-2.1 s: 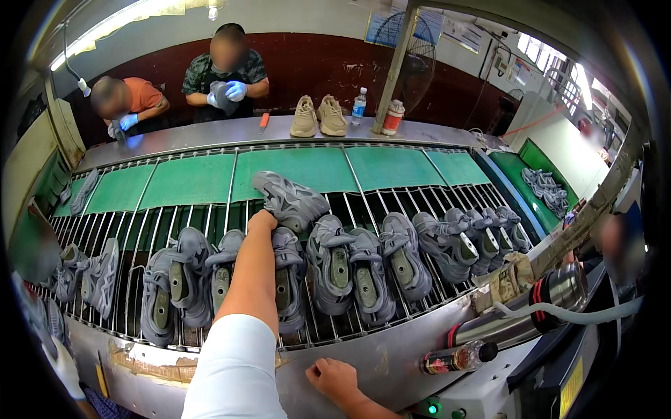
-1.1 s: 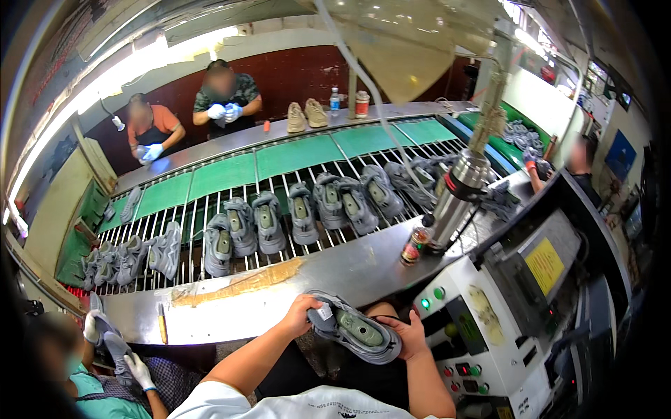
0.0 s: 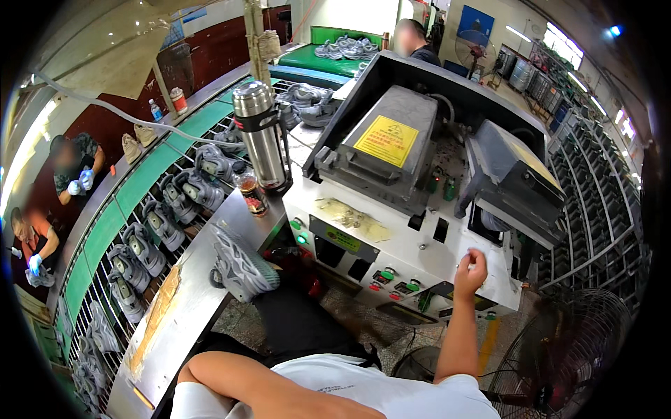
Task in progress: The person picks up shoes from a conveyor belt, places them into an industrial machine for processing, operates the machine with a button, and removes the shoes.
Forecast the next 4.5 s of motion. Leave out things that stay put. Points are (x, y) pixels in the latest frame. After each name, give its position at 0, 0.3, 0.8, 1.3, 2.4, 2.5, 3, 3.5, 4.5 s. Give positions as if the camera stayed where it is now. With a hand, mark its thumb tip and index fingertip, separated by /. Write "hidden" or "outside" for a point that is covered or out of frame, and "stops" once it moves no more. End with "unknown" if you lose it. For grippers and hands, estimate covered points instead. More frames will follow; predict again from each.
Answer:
grey sneaker: (241, 262) (241, 262) (241, 262) (241, 262) (247, 261) (251, 265) (436, 269) (509, 189) (496, 199)
grey sneaker: (493, 220) (490, 217) (511, 192) (396, 214) (116, 299) (127, 290) stops
left hand: outside outside (333, 362)/(358, 339) (292, 324)/(293, 276) (134, 311)/(124, 319) (150, 315)/(144, 318) (186, 311)/(187, 312) (187, 311)/(190, 312) (319, 282)/(323, 284)
right hand: (467, 255)/(470, 250) (494, 204)/(513, 195) (503, 205)/(529, 205) (403, 264)/(410, 232) (258, 250)/(260, 238) (257, 254)/(259, 242) (456, 286)/(454, 256) (507, 183)/(522, 174) (395, 295)/(398, 297)

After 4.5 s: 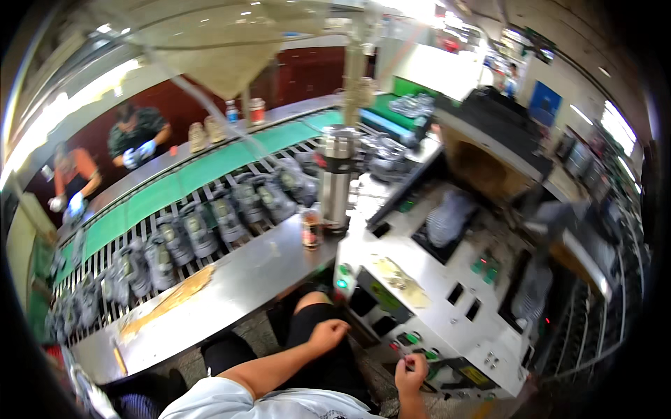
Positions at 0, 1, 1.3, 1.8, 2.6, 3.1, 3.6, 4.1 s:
grey sneaker: (450, 217) (339, 239) (299, 244) (88, 312) (105, 283) (120, 280) stops
grey sneaker: hidden hidden (45, 259) (45, 259) (45, 259) (96, 224) (94, 209) (142, 295)
left hand: (346, 328)/(348, 330) (237, 327)/(239, 324) (223, 317)/(234, 292) (98, 317)/(94, 315) (112, 290)/(101, 286) (114, 225)/(112, 236) (101, 225)/(103, 233) (120, 288)/(130, 294)
right hand: (411, 359)/(414, 362) (419, 206)/(439, 191) (299, 279)/(290, 257) (199, 306)/(198, 298) (178, 303)/(182, 301) (175, 303)/(179, 301) (174, 305)/(179, 302) (198, 282)/(177, 278)

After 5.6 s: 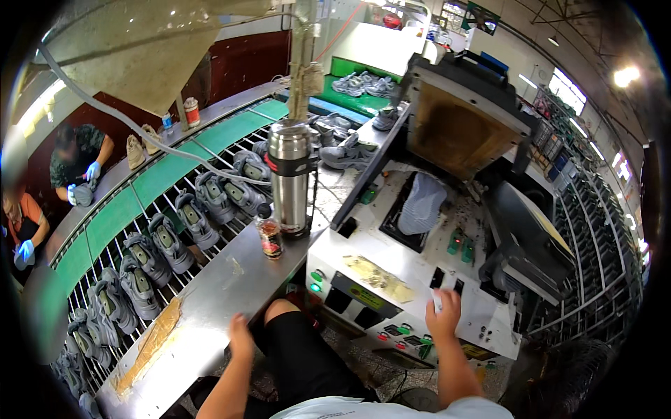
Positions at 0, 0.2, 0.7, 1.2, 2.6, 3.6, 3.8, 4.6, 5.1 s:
grey sneaker: (505, 280) (505, 280) (505, 261) hidden (88, 338) (94, 341) stops
grey sneaker: hidden hidden hidden hidden (88, 229) (108, 244) (106, 245) (193, 391) (434, 376)
left hand: (234, 319)/(237, 315) (312, 279)/(319, 274) (218, 379)/(223, 379) (261, 367)/(262, 365) (102, 354)/(90, 349) (104, 263)/(102, 268) (95, 260)/(96, 265) (139, 376)/(151, 369) (323, 383)/(318, 374)
right hand: (431, 298)/(438, 288) (478, 319)/(485, 311) (501, 243)/(515, 236) unknown

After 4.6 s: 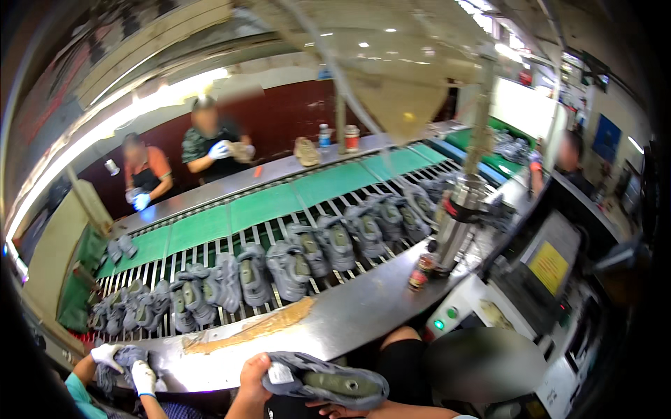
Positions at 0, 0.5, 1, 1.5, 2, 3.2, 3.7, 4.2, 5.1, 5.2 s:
grey sneaker: (325, 381) (511, 383) (604, 321) (595, 328) stops
left hand: (260, 356)/(275, 353) (439, 397)/(438, 389) (328, 379)/(329, 384) (452, 394)/(450, 393) (463, 386)/(463, 386) outside (146, 418)/outside outside outside outside
right hand: (338, 367)/(306, 382) (519, 405)/(508, 372) (605, 321)/(616, 311) (575, 366)/(581, 362) outside (449, 416)/outside (445, 417)/outside outside (442, 410)/(439, 408) (466, 382)/(464, 380)

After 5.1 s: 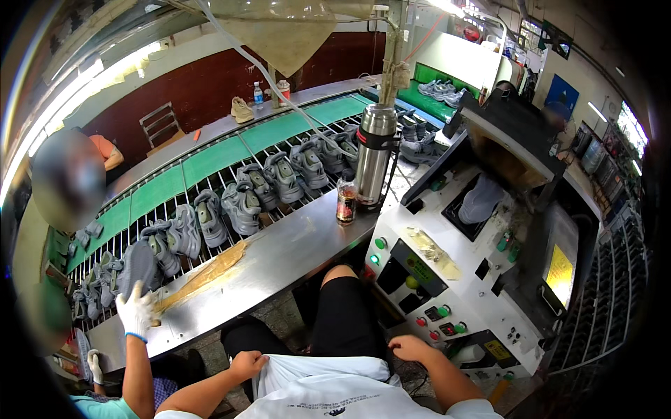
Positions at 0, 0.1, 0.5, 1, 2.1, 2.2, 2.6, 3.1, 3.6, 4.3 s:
grey sneaker: (480, 198) (480, 198) (482, 195) (493, 203) (126, 268) (129, 261) (133, 259) (133, 259) hidden hidden
grey sneaker: (137, 272) (137, 272) (137, 272) (137, 272) (137, 272) (137, 272) (137, 272) (82, 245) (393, 257) (481, 204)
left hand: (270, 360)/(262, 364) (270, 361)/(263, 366) (255, 357)/(253, 365) (290, 335)/(290, 335) (129, 274)/(121, 272) (137, 271)/(125, 267) (155, 305)/(158, 306) (191, 328)/(193, 332) (183, 326)/(188, 330) (238, 295)/(239, 300)
right hand: (394, 345)/(391, 343) (411, 313)/(409, 311) (472, 188)/(496, 194) (481, 212)/(505, 216) (217, 311)/(212, 293) (217, 312)/(213, 294) (206, 298)/(212, 279) (186, 276)/(200, 270) (420, 261)/(402, 258) (477, 188)/(498, 193)

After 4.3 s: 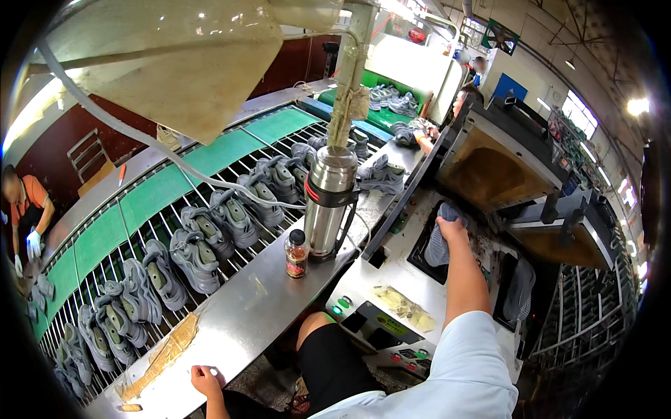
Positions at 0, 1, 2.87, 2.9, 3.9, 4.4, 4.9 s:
grey sneaker: (519, 289) (519, 289) (440, 341) (428, 349) (92, 345) (98, 344) (98, 344)
left hand: (202, 367)/(205, 372) (235, 341)/(234, 343) (337, 399)/(335, 370) (336, 402)/(333, 369) (99, 358)/(85, 353) (111, 400)/(113, 406) (111, 402)/(113, 408)
right hand: (442, 222)/(464, 222) (428, 253)/(437, 229) (389, 354)/(406, 332) (376, 363)/(391, 341) (134, 299)/(130, 288) (80, 252)/(97, 251) (86, 246)/(88, 254)

